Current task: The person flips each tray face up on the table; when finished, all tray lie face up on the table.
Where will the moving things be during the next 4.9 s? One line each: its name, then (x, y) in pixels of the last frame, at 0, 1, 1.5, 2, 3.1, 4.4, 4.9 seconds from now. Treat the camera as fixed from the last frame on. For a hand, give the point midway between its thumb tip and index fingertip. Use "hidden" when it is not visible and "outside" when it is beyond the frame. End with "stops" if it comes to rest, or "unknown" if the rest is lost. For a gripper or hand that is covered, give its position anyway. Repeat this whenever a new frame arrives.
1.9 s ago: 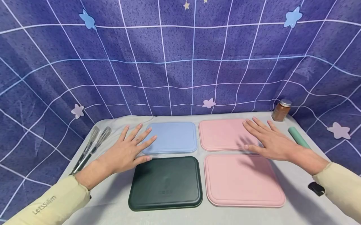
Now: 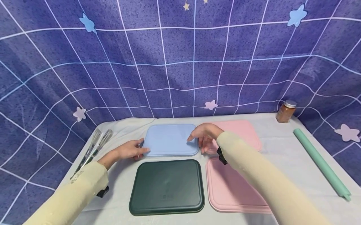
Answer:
light blue plastic tray: (171, 139) (171, 139) (169, 139) (167, 139) (166, 134) stops
left hand: (142, 144) (141, 144) (140, 141) (138, 142) (136, 130) (139, 125) (145, 121)
right hand: (189, 143) (192, 145) (191, 146) (190, 138) (186, 140) (160, 112) (147, 106)

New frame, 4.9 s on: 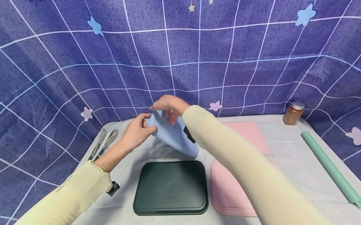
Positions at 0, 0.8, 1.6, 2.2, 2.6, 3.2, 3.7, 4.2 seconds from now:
light blue plastic tray: (172, 134) (174, 136) (180, 133) (190, 129) (203, 126) (189, 121) (186, 126) (183, 127)
left hand: (150, 121) (151, 121) (160, 119) (156, 130) (147, 137) (151, 131) (149, 131) (147, 131)
right hand: (151, 107) (152, 111) (160, 107) (176, 98) (203, 92) (208, 100) (206, 106) (205, 109)

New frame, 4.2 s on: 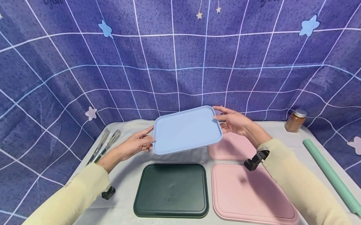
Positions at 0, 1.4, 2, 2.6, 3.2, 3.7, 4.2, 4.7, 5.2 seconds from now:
light blue plastic tray: (187, 130) (176, 141) (176, 144) stops
left hand: (151, 132) (143, 140) (144, 142) (145, 142) (146, 143) stops
right hand: (209, 112) (203, 134) (202, 137) (202, 139) (200, 141) stops

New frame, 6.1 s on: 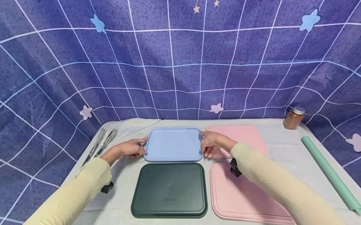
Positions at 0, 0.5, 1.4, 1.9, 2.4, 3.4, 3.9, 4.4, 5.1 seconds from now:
left hand: (144, 145) (144, 144) (165, 126) (194, 132) (203, 139) (205, 143) (205, 140) (203, 139) (202, 139)
right hand: (198, 141) (198, 141) (224, 134) (257, 137) (257, 138) (256, 140) (257, 139) (255, 139) (253, 141)

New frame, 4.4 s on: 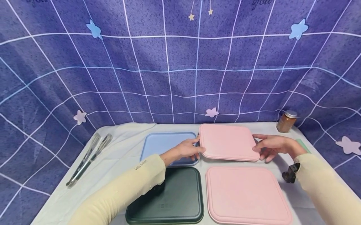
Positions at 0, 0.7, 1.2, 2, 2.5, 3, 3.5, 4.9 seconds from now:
left hand: (199, 143) (198, 143) (198, 140) (200, 134) (199, 132) (200, 131) (201, 129) (203, 129)
right hand: (249, 142) (248, 144) (247, 145) (245, 144) (244, 144) (244, 145) (243, 145) (200, 117)

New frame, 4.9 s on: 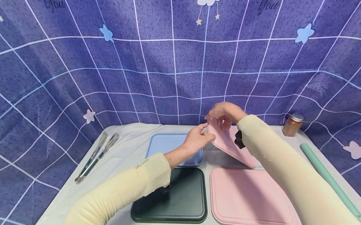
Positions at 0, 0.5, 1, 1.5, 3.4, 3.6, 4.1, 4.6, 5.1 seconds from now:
pink plastic tray: (230, 142) (231, 143) (232, 144) (237, 141) (250, 133) (247, 135) (243, 136) (237, 141) (237, 141)
left hand: (208, 130) (209, 130) (211, 130) (215, 130) (204, 138) (205, 137) (203, 134) (200, 134) (201, 136)
right hand: (205, 118) (207, 122) (209, 120) (215, 115) (267, 110) (264, 114) (264, 118) (261, 132) (260, 133)

